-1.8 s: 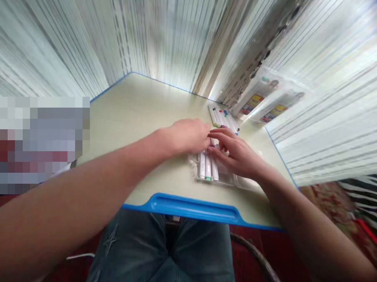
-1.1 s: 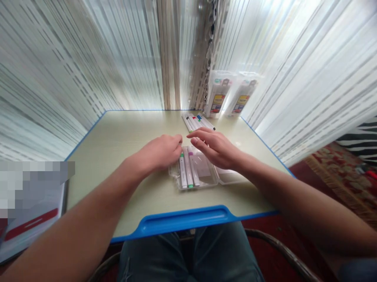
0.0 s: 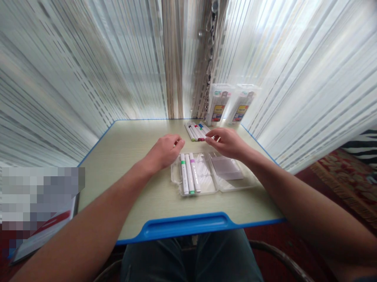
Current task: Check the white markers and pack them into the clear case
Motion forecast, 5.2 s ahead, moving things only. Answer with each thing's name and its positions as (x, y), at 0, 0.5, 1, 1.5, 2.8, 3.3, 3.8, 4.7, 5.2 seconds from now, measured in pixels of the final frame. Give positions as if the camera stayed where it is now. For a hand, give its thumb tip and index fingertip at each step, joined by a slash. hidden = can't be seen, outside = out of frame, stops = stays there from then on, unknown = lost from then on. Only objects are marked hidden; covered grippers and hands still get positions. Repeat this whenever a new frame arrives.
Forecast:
white marker with lime-green cap: (189, 132) (189, 132) (189, 132) (189, 132) (189, 132) (189, 132) (189, 132) (185, 130) (175, 133)
left hand: (184, 140)/(182, 146) (185, 142)/(182, 151) (186, 143)/(182, 152) (187, 142)/(183, 152) (187, 144)/(184, 151) (188, 146)/(184, 151) (188, 146)/(184, 151) (188, 138)/(189, 137) (171, 138)/(169, 141)
right hand: (206, 139)/(205, 141) (207, 141)/(206, 142) (207, 142)/(206, 140) (208, 141)/(209, 142) (196, 153)/(195, 148) (195, 152)/(194, 145) (191, 146)/(191, 141) (194, 144)/(193, 142) (198, 144)/(197, 143)

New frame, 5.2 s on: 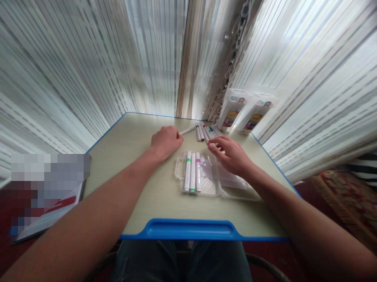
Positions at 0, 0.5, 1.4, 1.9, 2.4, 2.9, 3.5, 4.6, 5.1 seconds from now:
white marker with lime-green cap: (184, 132) (175, 134) (198, 123) (202, 126) (211, 126) (213, 131) (214, 134) (215, 125) (215, 126)
left hand: (180, 137)/(177, 139) (169, 138)/(170, 138) (213, 143)/(205, 143) (200, 126)/(199, 130) (196, 128)/(193, 127) (205, 135)/(202, 134) (210, 137)/(204, 138) (194, 120)/(192, 126) (196, 123)/(195, 127)
right hand: (209, 146)/(207, 146) (209, 148)/(207, 147) (207, 153)/(209, 136) (215, 144)/(210, 140) (228, 126)/(220, 133) (221, 133)/(215, 134) (218, 137)/(214, 139) (232, 124)/(221, 130) (230, 126)/(223, 131)

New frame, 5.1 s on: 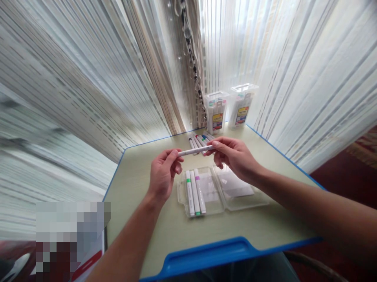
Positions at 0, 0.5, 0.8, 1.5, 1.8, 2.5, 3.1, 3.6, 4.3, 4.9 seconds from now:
white marker with lime-green cap: (196, 150) (192, 157) (193, 159) (195, 158) (203, 173) (200, 163) (193, 152) (194, 152) (198, 164) (209, 153)
left hand: (179, 151)/(181, 152) (187, 155)/(188, 156) (191, 158)/(189, 160) (188, 156)/(189, 159) (208, 178)/(206, 183) (198, 164)/(199, 167) (176, 152)/(181, 152) (179, 154)/(181, 154) (199, 168)/(194, 164) (188, 152)/(196, 154)
right hand: (211, 143)/(208, 147) (205, 153)/(202, 153) (200, 161)/(200, 158) (202, 155)/(203, 157) (200, 168)/(202, 171) (201, 159)/(205, 160) (209, 145)/(208, 150) (209, 148)/(211, 149) (201, 168)/(202, 163) unknown

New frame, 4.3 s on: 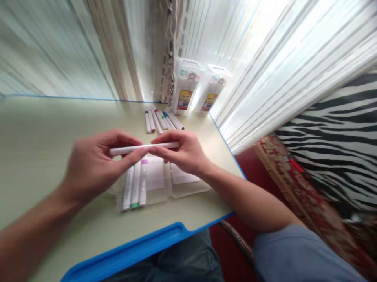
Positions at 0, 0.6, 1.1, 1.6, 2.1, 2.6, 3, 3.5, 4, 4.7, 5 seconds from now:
white marker with lime-green cap: (146, 148) (164, 136) (146, 132) (150, 134) (145, 130) (157, 139) (154, 141) (154, 147) (155, 151) (153, 141) (157, 139)
left hand: (146, 152)/(141, 146) (136, 129)/(147, 134) (123, 132)/(128, 130) (129, 133)/(131, 134) (117, 131)/(130, 122) (134, 158)/(149, 140) (130, 147)/(143, 141) (138, 160)/(143, 159) (122, 167)/(136, 161) (127, 146)/(138, 146) (140, 149)/(143, 142)

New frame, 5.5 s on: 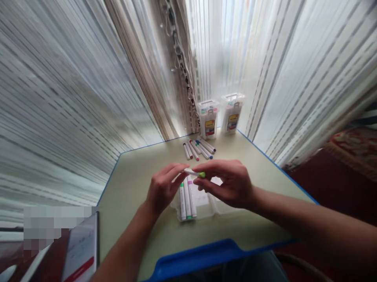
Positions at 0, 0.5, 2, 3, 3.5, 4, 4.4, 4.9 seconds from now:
white marker with lime-green cap: (194, 173) (193, 175) (195, 192) (199, 197) (200, 197) (201, 200) (200, 200) (198, 197)
left hand: (186, 175)/(190, 171) (187, 174)/(191, 171) (177, 172)/(185, 163) (191, 181)/(199, 178) (194, 184)/(200, 180) (196, 186)/(201, 185) (195, 184)/(200, 179) (178, 171)/(186, 167)
right hand: (195, 185)/(192, 174) (195, 185)/(192, 176) (198, 202)/(192, 197) (199, 217)/(198, 209) (201, 211)/(201, 210) (201, 205)/(199, 206) (199, 204)/(199, 208) (199, 182)/(195, 178)

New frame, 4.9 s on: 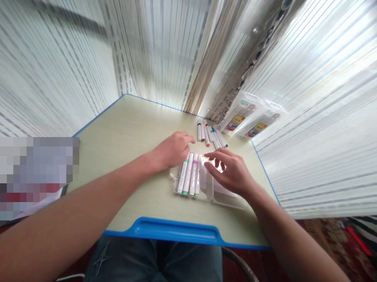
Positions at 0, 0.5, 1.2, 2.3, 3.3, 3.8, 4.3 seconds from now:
left hand: (187, 145)/(194, 145) (187, 147)/(191, 151) (185, 146)/(190, 151) (197, 178)/(201, 149) (193, 154)/(197, 152) (190, 155)/(196, 155) (190, 155)/(196, 156)
right hand: (207, 165)/(203, 159) (199, 166)/(199, 156) (199, 163)/(198, 157) stops

